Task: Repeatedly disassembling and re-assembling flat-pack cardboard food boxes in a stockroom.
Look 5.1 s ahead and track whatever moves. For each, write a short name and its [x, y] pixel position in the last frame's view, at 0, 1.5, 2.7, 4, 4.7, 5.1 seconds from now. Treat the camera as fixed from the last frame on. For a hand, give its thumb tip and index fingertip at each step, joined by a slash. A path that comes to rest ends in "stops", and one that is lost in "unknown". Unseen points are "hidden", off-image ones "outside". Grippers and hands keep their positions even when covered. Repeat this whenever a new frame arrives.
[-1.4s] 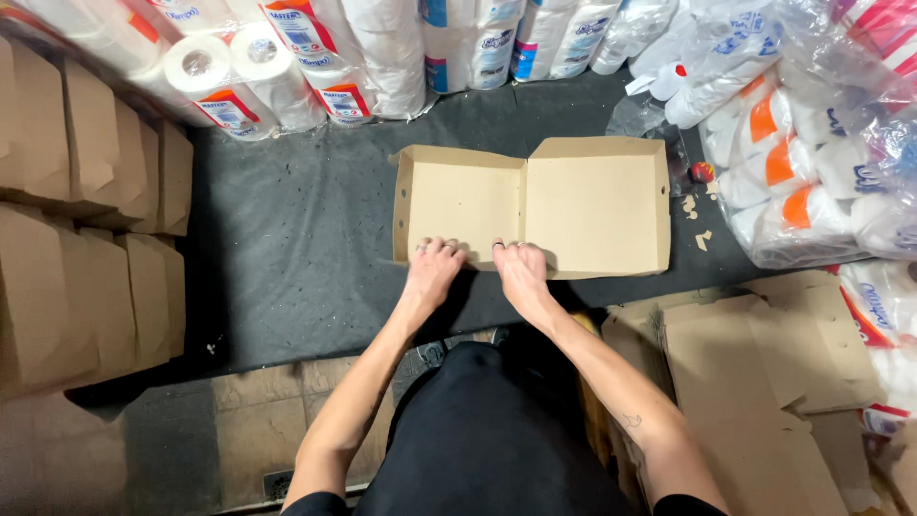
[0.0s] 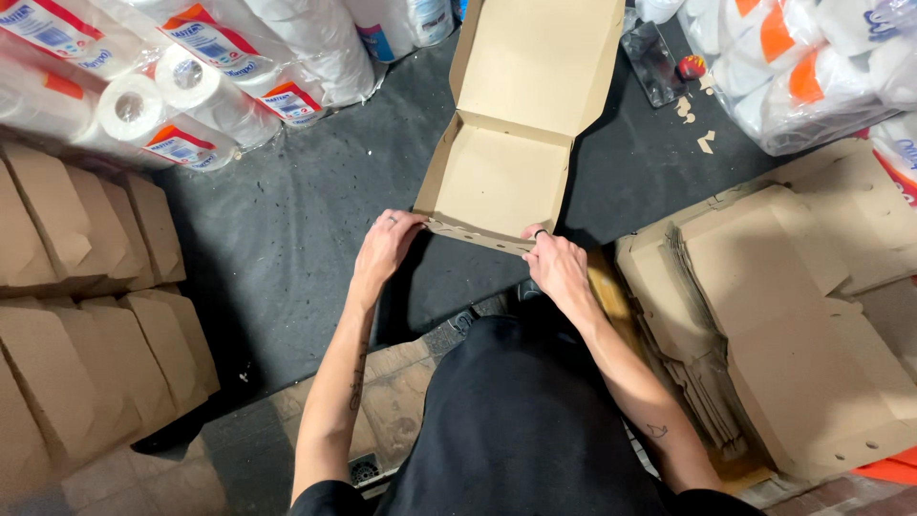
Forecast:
brown cardboard clamshell box: [513, 129] [493, 187] [279, 244] [256, 221] stops
brown cardboard clamshell box: [795, 330] [795, 330] [795, 330] [829, 333] [880, 207] [525, 167]
left hand: [421, 230]/[426, 226] [423, 224]/[422, 216] [314, 280]/[313, 281] [518, 288]/[512, 282] [510, 286]/[504, 288] [505, 307]/[494, 306]
right hand: [527, 258]/[524, 240] [575, 202]/[574, 185] [466, 293]/[458, 271] [747, 301]/[744, 301] [712, 346]/[707, 336] [466, 266]/[439, 247]

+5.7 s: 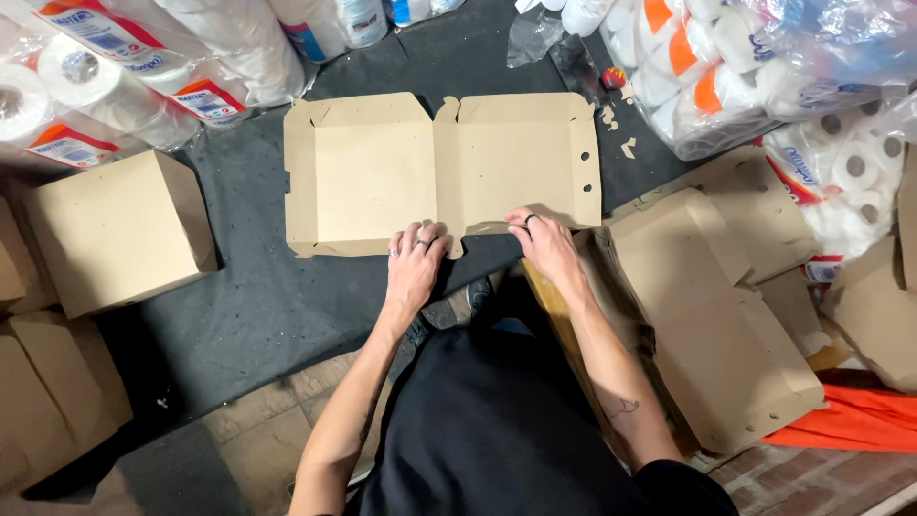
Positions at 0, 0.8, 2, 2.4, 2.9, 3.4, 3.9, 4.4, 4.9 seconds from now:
brown cardboard clamshell box: [444, 175] [471, 170] [468, 151] [477, 141] [493, 159] [503, 169] [477, 144] stops
left hand: [443, 249]/[446, 240] [453, 245]/[461, 232] [383, 250]/[378, 252] [408, 238]/[403, 242] [342, 209]/[371, 186] [401, 200]/[419, 193] [486, 253]/[480, 226] [511, 236]/[507, 223] [473, 244]/[488, 210]
right hand: [511, 232]/[509, 222] [502, 229]/[494, 214] [426, 232]/[440, 238] [428, 232]/[442, 237] [462, 272]/[462, 270] [478, 293]/[476, 276] [511, 311]/[520, 288] [560, 265]/[564, 263] [565, 256]/[568, 253]

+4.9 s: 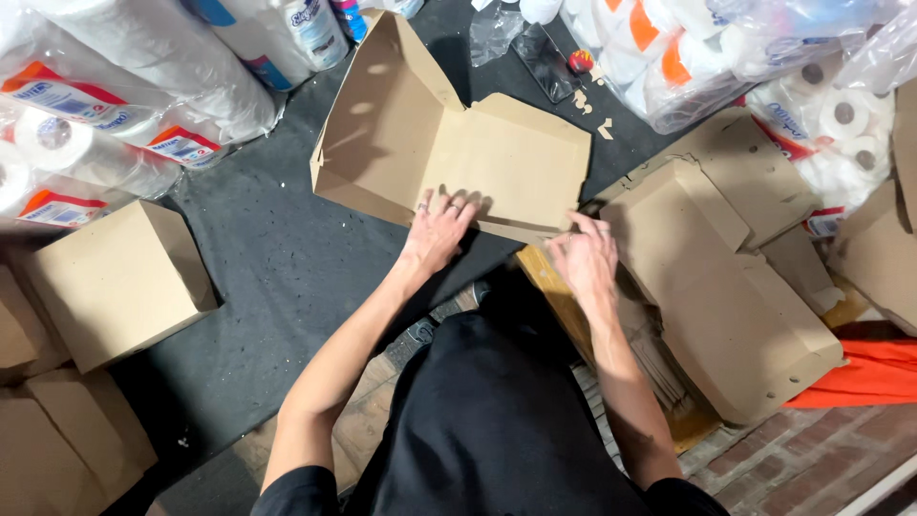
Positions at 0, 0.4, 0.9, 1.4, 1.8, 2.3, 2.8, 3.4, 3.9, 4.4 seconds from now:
brown cardboard clamshell box: [447, 151] [470, 156] [465, 156] [461, 156] [464, 152] [401, 165] stops
left hand: [460, 246]/[469, 211] [423, 234]/[420, 232] [426, 211]/[423, 219] [431, 221]/[435, 218] [359, 249]/[365, 230] [433, 306]/[449, 277] [449, 305]/[444, 279] [423, 266]/[418, 275] [448, 269]/[450, 276] [415, 280]/[413, 263]
right hand: [553, 246]/[556, 242] [496, 243]/[488, 219] [481, 228]/[478, 224] [460, 221]/[453, 205] [462, 216]/[456, 209] [467, 220]/[440, 208] [484, 276]/[478, 274] [479, 271]/[472, 266] [478, 269]/[473, 261] [469, 276]/[460, 259]

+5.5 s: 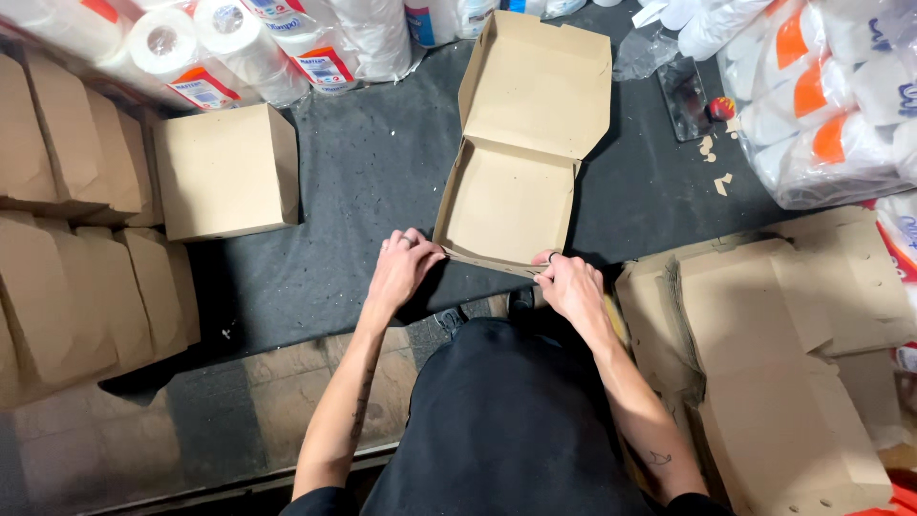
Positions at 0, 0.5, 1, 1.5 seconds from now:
brown cardboard clamshell box: [521, 148] [522, 148] [530, 157] [510, 217]
left hand: [442, 257]/[437, 256] [440, 253]/[437, 244] [438, 247]/[438, 246] [453, 238]/[442, 236]
right hand: [541, 279]/[534, 264] [561, 184]/[577, 155] [590, 198]/[597, 179] [552, 253]/[578, 236]

